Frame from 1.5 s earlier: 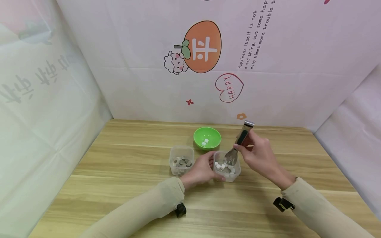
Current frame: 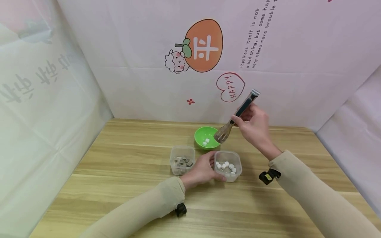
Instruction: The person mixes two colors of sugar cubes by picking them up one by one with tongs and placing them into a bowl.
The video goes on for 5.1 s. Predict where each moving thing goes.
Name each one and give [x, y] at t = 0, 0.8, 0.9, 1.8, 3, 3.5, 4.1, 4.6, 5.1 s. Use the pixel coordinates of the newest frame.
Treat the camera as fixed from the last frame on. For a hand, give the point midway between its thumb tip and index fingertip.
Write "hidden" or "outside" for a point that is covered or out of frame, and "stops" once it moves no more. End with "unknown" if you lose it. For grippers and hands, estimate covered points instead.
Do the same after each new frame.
metal tongs with dark grip: [236, 117] [224, 119] [224, 119] [244, 119] [247, 140] [243, 144] [237, 148] [236, 149] [234, 150]
right hand: [239, 113] [226, 116] [227, 116] [245, 115] [249, 139] [244, 144] [239, 147] [238, 148] [235, 150]

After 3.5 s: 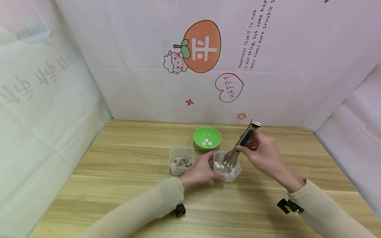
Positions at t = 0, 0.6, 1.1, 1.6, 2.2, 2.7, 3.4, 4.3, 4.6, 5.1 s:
metal tongs with dark grip: [241, 143] [236, 148] [234, 149] [232, 150] [235, 148] [235, 149] [244, 143] [251, 127] [246, 121] [235, 117]
white sugar cube: hidden hidden hidden hidden hidden hidden hidden [227, 150] [223, 144] [215, 139]
right hand: [243, 144] [238, 147] [236, 148] [234, 150] [236, 147] [237, 148] [246, 141] [253, 125] [249, 119] [238, 114]

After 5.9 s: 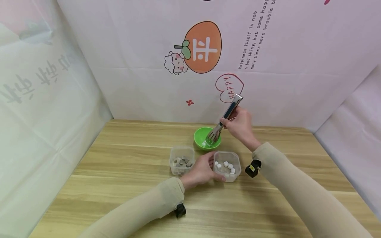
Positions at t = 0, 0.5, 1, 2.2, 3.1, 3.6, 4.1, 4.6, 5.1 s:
metal tongs with dark grip: [224, 120] [225, 119] [236, 119] [243, 142] [233, 146] [232, 146] [231, 146] [231, 148] [234, 147]
right hand: [227, 118] [228, 117] [238, 117] [245, 140] [236, 145] [234, 145] [232, 146] [233, 147] [236, 146]

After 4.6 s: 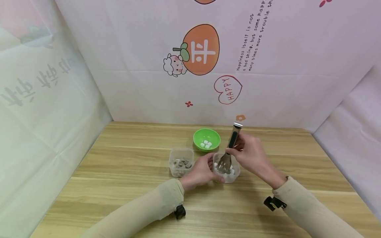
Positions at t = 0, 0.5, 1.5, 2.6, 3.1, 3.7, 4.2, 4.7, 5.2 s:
metal tongs with dark grip: [230, 149] [233, 147] [245, 137] [231, 123] [223, 123] [227, 122] [242, 126] [241, 139] [235, 146]
white sugar cube: hidden hidden [225, 160] [213, 145] [208, 143] [205, 147] stops
right hand: [232, 148] [235, 147] [248, 135] [234, 121] [226, 121] [230, 119] [243, 123] [243, 139] [237, 144]

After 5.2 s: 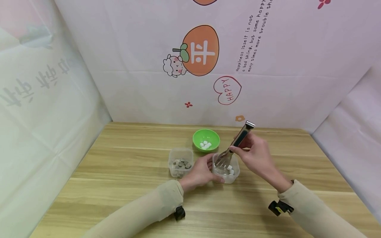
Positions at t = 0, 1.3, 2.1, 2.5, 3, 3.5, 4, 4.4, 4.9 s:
metal tongs with dark grip: [234, 146] [228, 149] [229, 148] [234, 145] [244, 140] [247, 130] [243, 125] [236, 118] [222, 118]
white sugar cube: hidden hidden hidden hidden [223, 163] [224, 154] [221, 149] [216, 142] [206, 139]
right hand: [237, 145] [230, 148] [231, 147] [237, 145] [246, 139] [249, 129] [246, 123] [237, 115] [224, 116]

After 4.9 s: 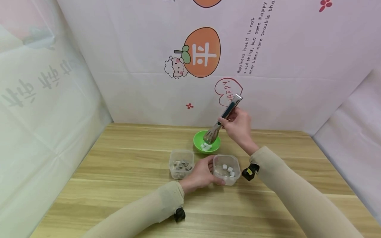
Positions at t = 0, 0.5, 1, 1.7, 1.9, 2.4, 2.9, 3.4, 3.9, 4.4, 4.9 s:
metal tongs with dark grip: [223, 120] [219, 121] [223, 121] [239, 127] [243, 131] [244, 141] [238, 147] [234, 150] stops
right hand: [225, 117] [223, 119] [227, 118] [241, 124] [244, 128] [245, 139] [239, 146] [235, 149] [234, 149] [234, 148] [236, 146]

